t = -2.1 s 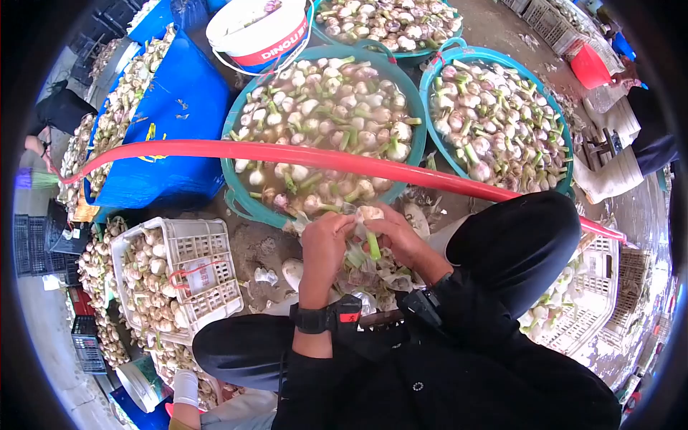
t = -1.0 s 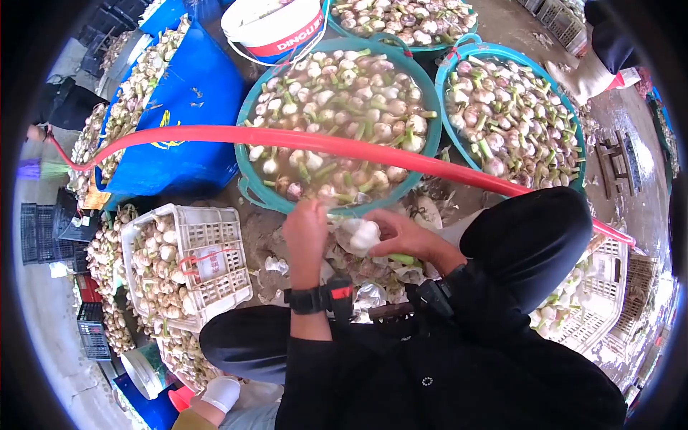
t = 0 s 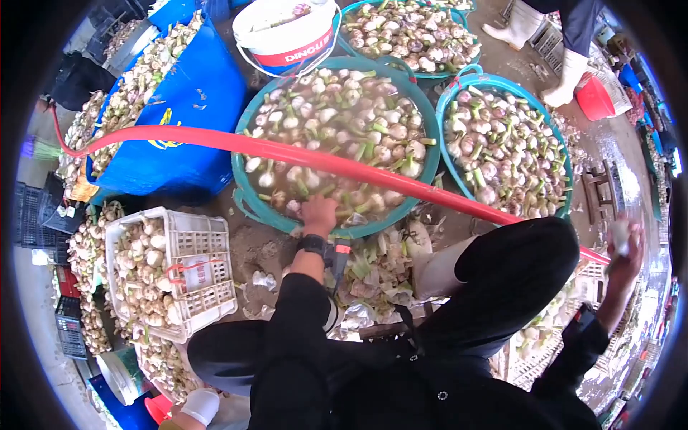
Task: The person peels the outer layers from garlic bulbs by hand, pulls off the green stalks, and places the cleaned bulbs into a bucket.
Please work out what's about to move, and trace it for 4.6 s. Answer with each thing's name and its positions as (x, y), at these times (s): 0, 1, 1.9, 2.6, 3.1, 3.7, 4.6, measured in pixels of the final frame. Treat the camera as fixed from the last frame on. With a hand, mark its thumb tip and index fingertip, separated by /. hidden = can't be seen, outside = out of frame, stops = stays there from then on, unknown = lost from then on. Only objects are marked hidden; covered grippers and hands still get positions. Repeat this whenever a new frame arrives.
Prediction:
white garlic bulb with green stalk: hidden (370, 232) (368, 234) (372, 250) (379, 251) (390, 250) (398, 236)
left hand: (328, 213)/(335, 206) (358, 236)/(360, 236) (353, 233)/(354, 244) (347, 248)/(346, 252) (335, 266)/(330, 255) (372, 252)/(370, 249) (367, 282)/(357, 271)
right hand: (635, 232)/(630, 218) (372, 247)/(376, 216) (366, 245)/(369, 222) (378, 241)/(365, 239) (388, 240)/(374, 248) (399, 229)/(390, 244) (406, 219)/(387, 227)

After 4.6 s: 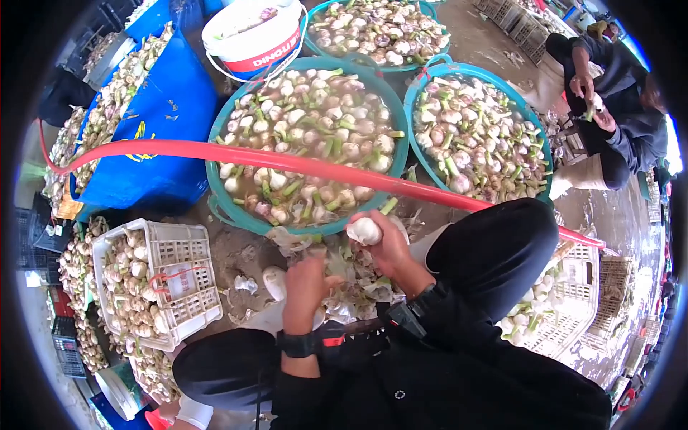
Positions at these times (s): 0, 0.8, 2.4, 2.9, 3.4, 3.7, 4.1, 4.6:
white garlic bulb with green stalk: (365, 230) (366, 233) hidden hidden hidden hidden (363, 250) (363, 246)

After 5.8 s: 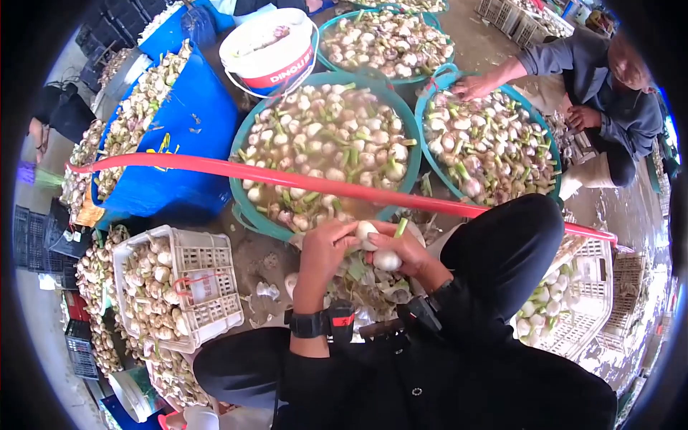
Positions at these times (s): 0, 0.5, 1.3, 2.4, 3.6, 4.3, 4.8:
white garlic bulb with green stalk: (387, 259) (383, 259) (374, 267) (383, 270) (367, 261) (367, 266) (373, 270)
white garlic bulb with thick stalk: (367, 234) (363, 235) (352, 245) (355, 254) (355, 236) (355, 235) (350, 251)
left hand: (357, 241)/(357, 223) (348, 234)/(348, 230) (342, 237)/(342, 238) (333, 237)/(339, 241) (343, 243)/(347, 246) (350, 244)/(344, 235) (325, 251)/(324, 246)
right hand: (372, 235)/(359, 229) (373, 233)/(359, 235) (354, 262)/(349, 233) (366, 266)/(352, 252) (355, 255)/(354, 219) (352, 245)/(352, 228) (353, 251)/(349, 251)

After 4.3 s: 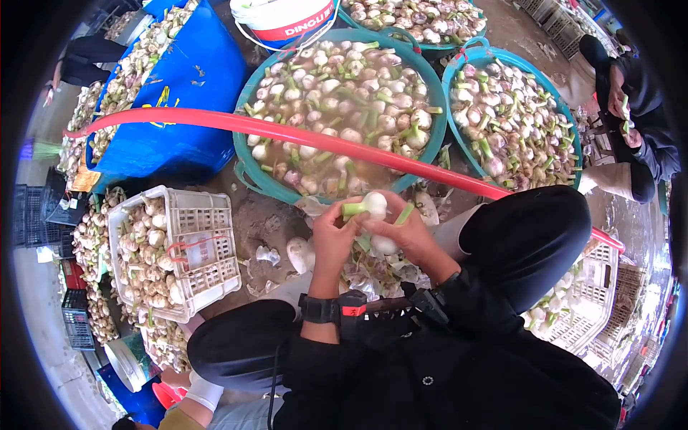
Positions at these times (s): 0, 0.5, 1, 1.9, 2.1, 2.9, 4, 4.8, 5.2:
white garlic bulb with thick stalk: (373, 205) (367, 223) (376, 219) (372, 226) (395, 202) hidden hidden hidden hidden
left hand: (367, 214)/(361, 203) (338, 220)/(338, 214) (360, 227)/(358, 210) (303, 249)/(309, 231) (232, 289)/(225, 249) outside (366, 129)/(360, 128) (356, 203)/(356, 197) (353, 207)/(353, 205)
right hand: (371, 217)/(370, 197) (372, 224)/(365, 222) (375, 212)/(366, 219) (369, 248)/(366, 221) (386, 208)/(382, 190) (392, 206)/(381, 200) (401, 168)/(401, 158) (373, 222)/(376, 176) (380, 212)/(361, 195)

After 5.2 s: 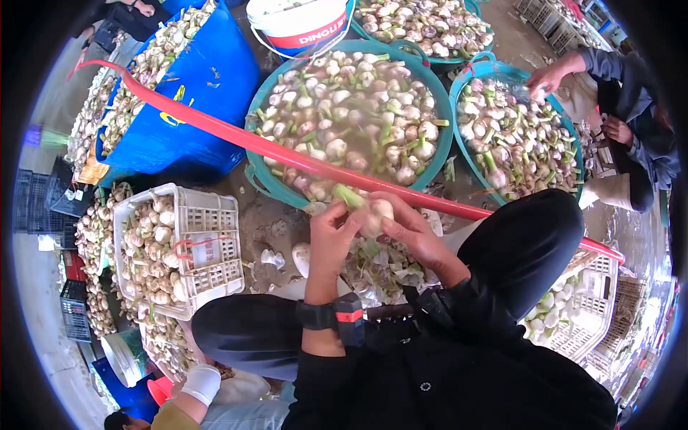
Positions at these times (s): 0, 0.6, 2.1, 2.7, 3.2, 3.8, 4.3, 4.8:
large garlic bulb with green stalk: (374, 216) (380, 228) (382, 243) (382, 247) (408, 223) (396, 231) (404, 229) (407, 233)
pinkish garlic bulb with thin stalk: hidden hidden hidden hidden hidden (381, 195) (391, 202) (385, 208)
left hand: (362, 211)/(363, 210) (344, 204)/(351, 213) (366, 245)/(368, 234) (331, 224)/(329, 223) (371, 164)/(364, 152) (363, 192)/(372, 181) (380, 199)/(376, 193) (354, 217)/(350, 206)
right hand: (389, 217)/(371, 200) (391, 223)/(372, 220) (374, 256)/(375, 243) (380, 263)/(379, 233) (410, 203)/(403, 202) (386, 207)/(387, 187) (390, 214)/(394, 188) (390, 224)/(389, 193)

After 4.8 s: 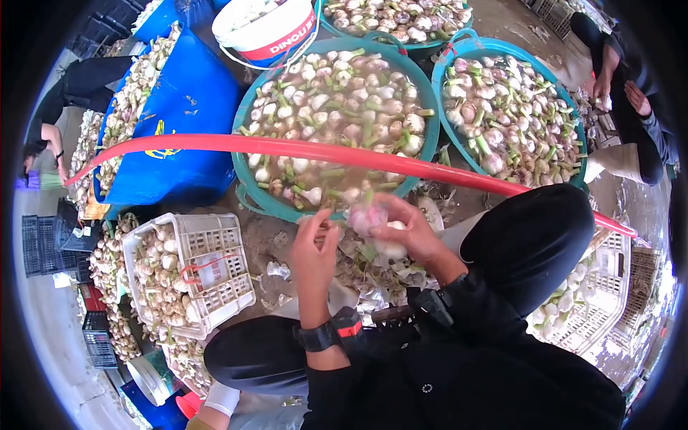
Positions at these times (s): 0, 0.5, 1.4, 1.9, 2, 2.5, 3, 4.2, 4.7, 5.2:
large garlic bulb with green stalk: (392, 241) (391, 229) (394, 266) (389, 268) (391, 269) (383, 263) (385, 250) (397, 265) (391, 248) (388, 261)
pinkish garlic bulb with thin stalk: (368, 218) (371, 216) (374, 237) (368, 246) (368, 247) (364, 237) (365, 238) (366, 261) (353, 223) (371, 229)
left hand: (338, 230)/(333, 220) (360, 224)/(357, 217) (332, 223)/(337, 226) (353, 230)/(358, 226) (351, 229)/(358, 228) (343, 228)/(341, 224) (341, 230)/(340, 226) (299, 234)/(307, 231) (348, 230)/(340, 209) (350, 241)/(353, 227)
right hand: (373, 235)/(371, 201) (367, 234)/(375, 203) (386, 240)/(361, 235) (375, 249)/(357, 238) (376, 252)/(356, 241) (363, 252)/(357, 229) (366, 254)/(359, 232) (376, 274)/(361, 249) (380, 220)/(375, 208) (369, 241)/(364, 222)

